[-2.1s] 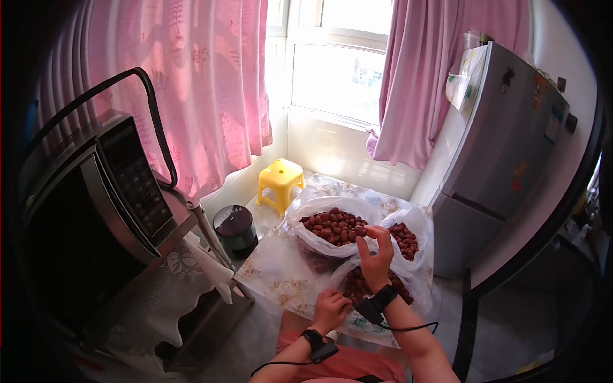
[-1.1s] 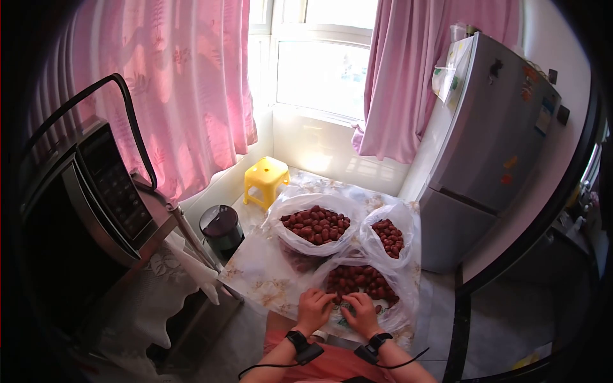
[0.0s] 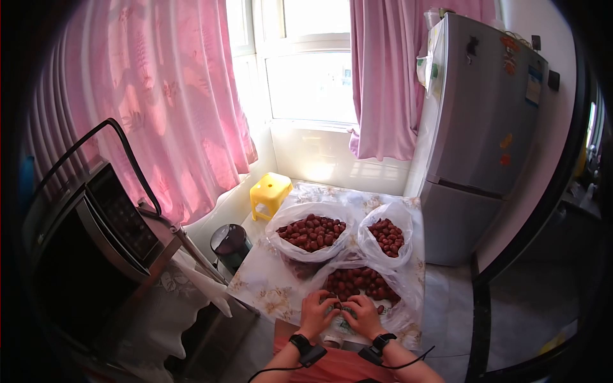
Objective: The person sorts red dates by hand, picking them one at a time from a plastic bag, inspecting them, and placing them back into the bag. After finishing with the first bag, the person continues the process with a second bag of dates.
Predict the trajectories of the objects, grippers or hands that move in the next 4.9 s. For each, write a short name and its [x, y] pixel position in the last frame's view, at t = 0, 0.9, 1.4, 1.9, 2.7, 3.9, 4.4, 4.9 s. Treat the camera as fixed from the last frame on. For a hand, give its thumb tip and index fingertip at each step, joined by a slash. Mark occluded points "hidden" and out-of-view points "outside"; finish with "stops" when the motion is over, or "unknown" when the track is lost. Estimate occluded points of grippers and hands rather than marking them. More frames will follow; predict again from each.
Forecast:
red date: [337, 305] [338, 307] [340, 308] [339, 309] [335, 309] [331, 300] [330, 306] [314, 290]
left hand: [337, 310]/[336, 301] [339, 313]/[337, 305] [339, 313]/[337, 306] [338, 314]/[335, 306] [335, 313]/[332, 306] [329, 304]/[328, 300] [331, 310]/[329, 304] [316, 294]/[314, 288]

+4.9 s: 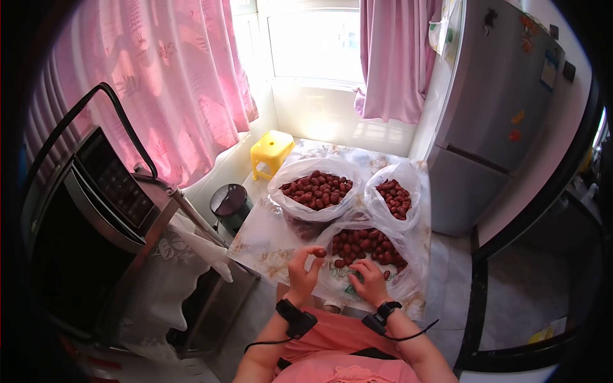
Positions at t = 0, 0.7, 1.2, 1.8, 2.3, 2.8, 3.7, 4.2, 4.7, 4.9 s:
red date: [320, 253] [339, 263] [337, 264] [335, 268] [339, 270] [339, 269] [335, 265] [339, 266] [324, 254] [303, 232]
left hand: [322, 256]/[320, 251] [340, 269]/[341, 258] [337, 270]/[339, 263] [335, 271]/[339, 266] [340, 274]/[338, 266] [343, 275]/[338, 266] [333, 264]/[337, 260] [342, 270]/[337, 260] [327, 260]/[325, 250] [307, 236]/[301, 225]

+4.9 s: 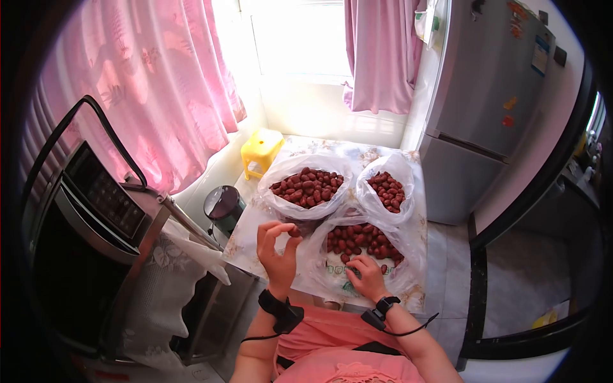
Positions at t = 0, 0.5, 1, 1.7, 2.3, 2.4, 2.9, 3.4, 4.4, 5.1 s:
red date: [345, 258] [345, 258] [345, 258] [345, 258] [345, 258] [345, 258] [345, 258] [345, 258] [332, 268] [325, 261]
left hand: [299, 236]/[292, 226] [324, 248]/[322, 237] [321, 262]/[321, 244] [325, 265]/[316, 243] [323, 263]/[315, 242] [323, 263]/[315, 243] [322, 263]/[316, 244] [322, 262]/[316, 244] [336, 273]/[331, 264] [324, 260]/[327, 258]

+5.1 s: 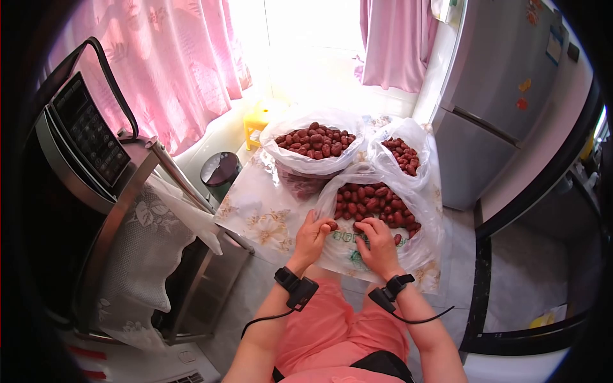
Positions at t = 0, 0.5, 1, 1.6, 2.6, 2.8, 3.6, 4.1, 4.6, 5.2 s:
red date: [331, 226] [331, 225] [330, 224] [337, 231] [336, 228] [336, 226] [361, 232] [367, 266] [371, 295] [374, 302]
red date: [358, 228] hidden hidden [361, 233] [365, 231] [365, 231] [381, 220] [383, 217] [372, 220] [371, 233]
left hand: [330, 224]/[333, 224] [329, 223]/[333, 224] [329, 223]/[332, 224] [339, 240]/[333, 228] [337, 235]/[334, 224] [337, 232]/[334, 224] [362, 240]/[360, 230] [378, 305]/[378, 299] [385, 298]/[384, 285] [384, 305]/[383, 295]

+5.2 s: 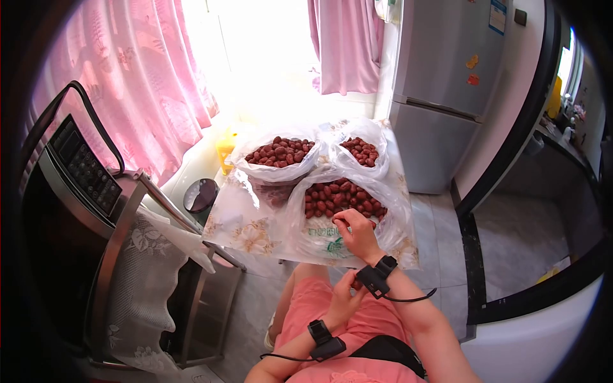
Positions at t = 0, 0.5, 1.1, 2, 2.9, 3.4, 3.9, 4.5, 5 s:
red date: [340, 222] [345, 215] [344, 215] [344, 216] [349, 212] hidden hidden hidden hidden
left hand: [367, 286]/[363, 277] [369, 281]/[362, 264] [381, 284]/[366, 273] [367, 282]/[360, 268] [383, 280]/[367, 270] [374, 285]/[363, 267] [375, 283]/[377, 253] [374, 304]/[390, 271] [324, 231]/[321, 222]
right hand: [337, 222]/[337, 217] [343, 218]/[343, 212] [347, 212]/[345, 211] [345, 214]/[345, 212] [354, 208]/[353, 207] [341, 212]/[342, 211] [333, 250]/[333, 244] [314, 253]/[316, 244] [352, 208]/[351, 206]

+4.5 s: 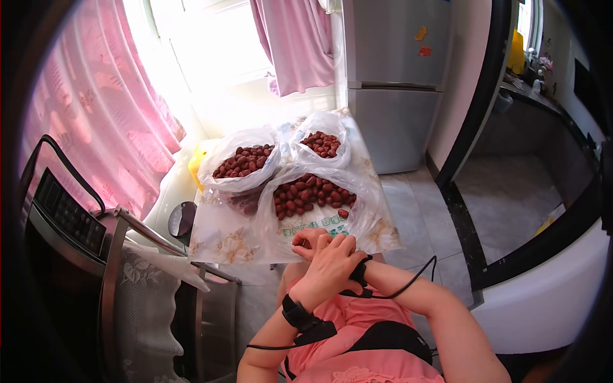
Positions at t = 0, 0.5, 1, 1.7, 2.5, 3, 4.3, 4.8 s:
red date: hidden hidden hidden [305, 292] [305, 291] [304, 290] [328, 209] [331, 210]
left hand: [358, 291]/[366, 255] [295, 229]/[291, 221] [290, 213]/[291, 211] [291, 221]/[290, 218] [298, 231]/[298, 226] [285, 232]/[288, 227] [273, 222]/[276, 220] [277, 227]/[279, 222]
right hand: [292, 252]/[292, 243] [319, 201]/[318, 200] [304, 251]/[305, 247] [292, 295]/[290, 287] [294, 297]/[290, 289] [293, 296]/[287, 286] [322, 214]/[324, 206] [327, 213]/[328, 205]

